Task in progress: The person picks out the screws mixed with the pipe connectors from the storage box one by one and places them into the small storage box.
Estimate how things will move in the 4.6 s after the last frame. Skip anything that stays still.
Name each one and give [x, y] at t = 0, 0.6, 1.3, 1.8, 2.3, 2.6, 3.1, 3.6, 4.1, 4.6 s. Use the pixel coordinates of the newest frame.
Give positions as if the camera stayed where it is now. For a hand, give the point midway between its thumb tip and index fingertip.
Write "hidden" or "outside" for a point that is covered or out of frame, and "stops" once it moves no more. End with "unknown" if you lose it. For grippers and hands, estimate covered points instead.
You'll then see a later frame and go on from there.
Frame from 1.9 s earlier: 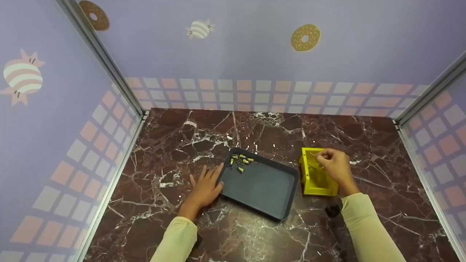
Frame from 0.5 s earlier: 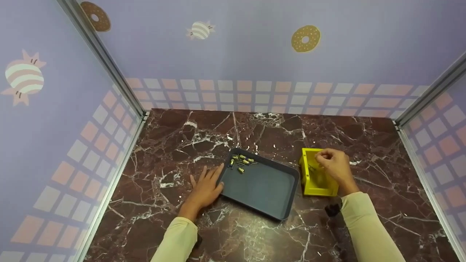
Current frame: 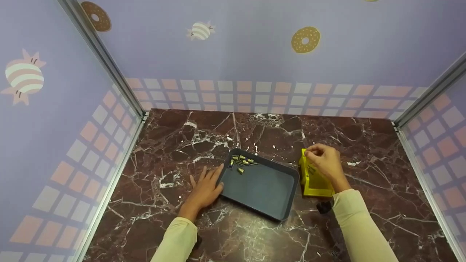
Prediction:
right hand: [303, 149] [274, 150] [255, 154] [250, 160] [249, 162] [250, 163] [252, 168] [253, 168] [255, 165] [263, 160]

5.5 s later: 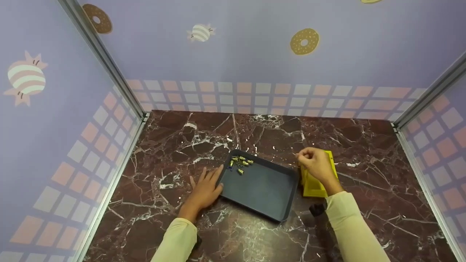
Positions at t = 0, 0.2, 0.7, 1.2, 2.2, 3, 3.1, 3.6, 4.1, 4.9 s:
thin dark metal screw: [296, 154] [305, 154] [318, 156] [317, 157] hidden hidden hidden hidden hidden hidden
right hand: [295, 154] [305, 153] [316, 156] [316, 157] [303, 155] [265, 153] [260, 154] [245, 157] [238, 157] [236, 161]

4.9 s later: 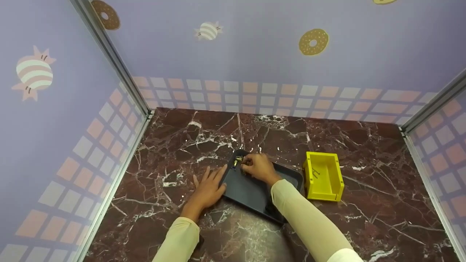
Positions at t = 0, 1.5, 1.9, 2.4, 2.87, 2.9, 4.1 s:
thin dark metal screw: [242, 164] [245, 164] [251, 159] [267, 152] [287, 152] [289, 152] [324, 160]
right hand: [240, 161] [244, 162] [250, 157] [267, 151] [287, 150] [288, 149] [322, 157]

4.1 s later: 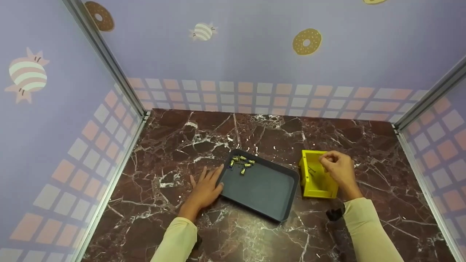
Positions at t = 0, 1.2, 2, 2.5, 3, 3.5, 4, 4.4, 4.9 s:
thin dark metal screw: [319, 158] [314, 173] stops
right hand: [317, 155] [316, 155] [298, 150] [276, 148] [256, 148] [241, 152] [236, 158] [238, 161] [239, 162]

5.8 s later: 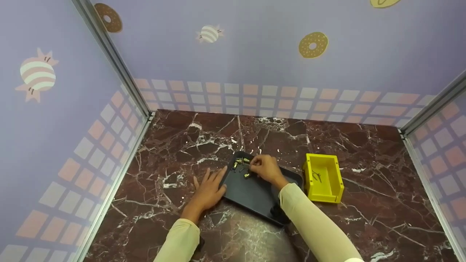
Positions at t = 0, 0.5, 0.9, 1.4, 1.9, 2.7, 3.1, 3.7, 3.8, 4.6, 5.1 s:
thin dark metal screw: [249, 165] [257, 156] [268, 151] [290, 146] [317, 146] [327, 160] [326, 159] [325, 177] stops
right hand: [248, 164] [258, 156] [269, 151] [290, 147] [316, 148] [325, 160] [325, 160] [325, 159] [323, 159] [290, 155] [265, 153]

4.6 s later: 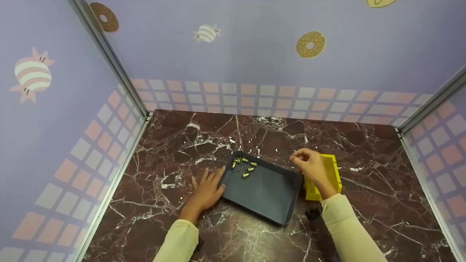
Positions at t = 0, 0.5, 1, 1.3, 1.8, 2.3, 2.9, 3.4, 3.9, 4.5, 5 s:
right hand: [288, 154] [264, 153] [246, 155] [243, 158] [241, 163] [242, 165] [241, 168] stops

